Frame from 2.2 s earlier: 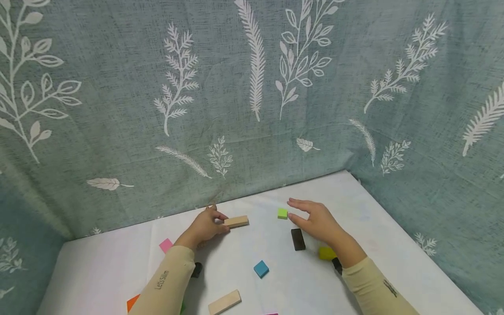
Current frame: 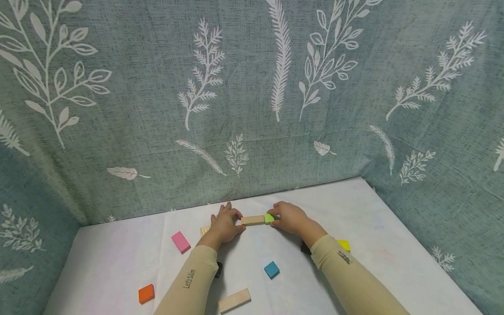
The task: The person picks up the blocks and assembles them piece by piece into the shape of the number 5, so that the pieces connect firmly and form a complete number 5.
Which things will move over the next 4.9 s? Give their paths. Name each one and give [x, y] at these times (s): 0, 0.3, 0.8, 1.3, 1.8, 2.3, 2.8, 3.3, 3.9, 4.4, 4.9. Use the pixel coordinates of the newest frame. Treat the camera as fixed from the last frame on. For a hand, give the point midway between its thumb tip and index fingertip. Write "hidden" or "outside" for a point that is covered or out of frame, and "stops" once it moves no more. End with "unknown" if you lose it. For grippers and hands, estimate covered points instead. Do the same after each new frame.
pink block: [180, 242] [180, 242] [180, 242] [180, 242] [180, 242] [180, 242] [180, 239] [177, 235] [178, 235] [180, 233] [179, 231]
left hand: [237, 224] [237, 224] [236, 223] [184, 225] [141, 255] [172, 251] [176, 245] [171, 244] [170, 237] [175, 233] [176, 231]
right hand: [262, 218] [262, 217] [265, 219] [292, 238] [273, 242] [273, 245] stops

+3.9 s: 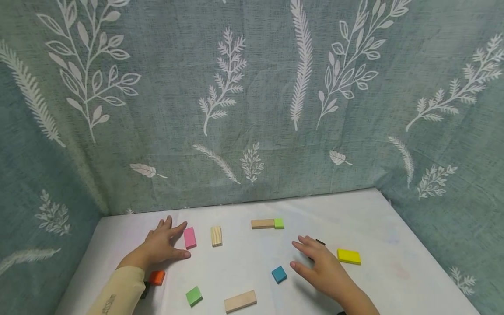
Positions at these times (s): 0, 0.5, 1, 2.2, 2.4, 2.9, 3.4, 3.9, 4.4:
pink block: [190, 237] [192, 235] [192, 233] [230, 227] [234, 228] [240, 231] [244, 231] [247, 231] [249, 231]
left hand: [183, 238] [187, 234] [189, 233] [225, 227] [229, 228] [234, 231] [238, 231] stops

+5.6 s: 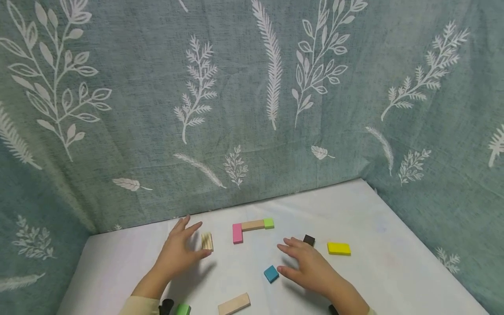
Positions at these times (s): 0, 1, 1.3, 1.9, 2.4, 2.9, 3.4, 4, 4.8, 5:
short striped wooden block: [207, 242] [207, 242] [207, 242] [207, 242] [207, 242] [207, 242] [208, 244] [220, 244] [237, 256] [239, 257]
left hand: [201, 236] [187, 243] [197, 240] [198, 240] [200, 243] [201, 243] [202, 245] [214, 243] [232, 256] [233, 257]

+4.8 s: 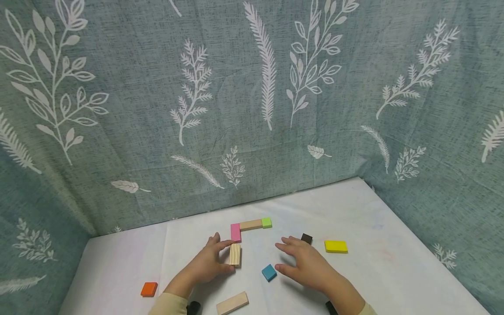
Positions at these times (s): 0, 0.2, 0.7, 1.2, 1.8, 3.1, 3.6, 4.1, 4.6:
left hand: [230, 256] [230, 257] [226, 259] [229, 259] [229, 257] [226, 236] [232, 238] stops

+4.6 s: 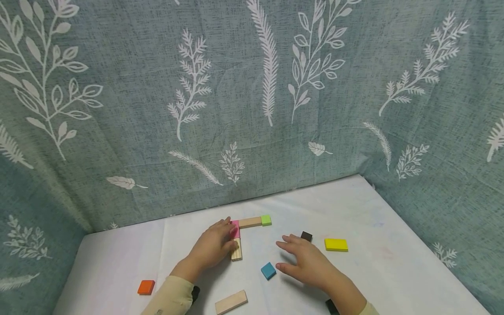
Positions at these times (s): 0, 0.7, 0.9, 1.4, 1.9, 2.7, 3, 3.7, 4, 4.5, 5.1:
long plain wooden block: [232, 302] [232, 302] [232, 302] [232, 302] [231, 301] [261, 256] [263, 252] [258, 254] [256, 253] stops
left hand: [230, 233] [150, 288] [138, 305] outside outside outside [160, 293] [226, 235] [229, 237] stops
right hand: [270, 254] [249, 279] [242, 284] [231, 290] [229, 295] [256, 251] [258, 248] [258, 251] [256, 250] [255, 249] [253, 247]

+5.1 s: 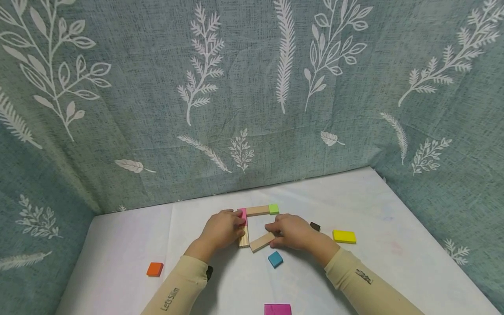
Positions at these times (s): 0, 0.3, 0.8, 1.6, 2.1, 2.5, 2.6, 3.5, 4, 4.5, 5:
dark brown block: [315, 227] [315, 227] [315, 227] [313, 234] [308, 236] [304, 238] [304, 238] [304, 233] [304, 233] [333, 226] [333, 229]
blue cube: [275, 259] [275, 259] [275, 259] [275, 259] [275, 259] [275, 259] [275, 259] [275, 259] [287, 247] [302, 238] [287, 235]
left hand: [239, 225] [233, 227] [183, 267] [209, 285] [210, 291] [213, 292] [213, 292] [214, 295] stops
right hand: [261, 236] [272, 236] [320, 229] [308, 234] [303, 236] [299, 238] [297, 237] [271, 259] [282, 246] [295, 237] [283, 238]

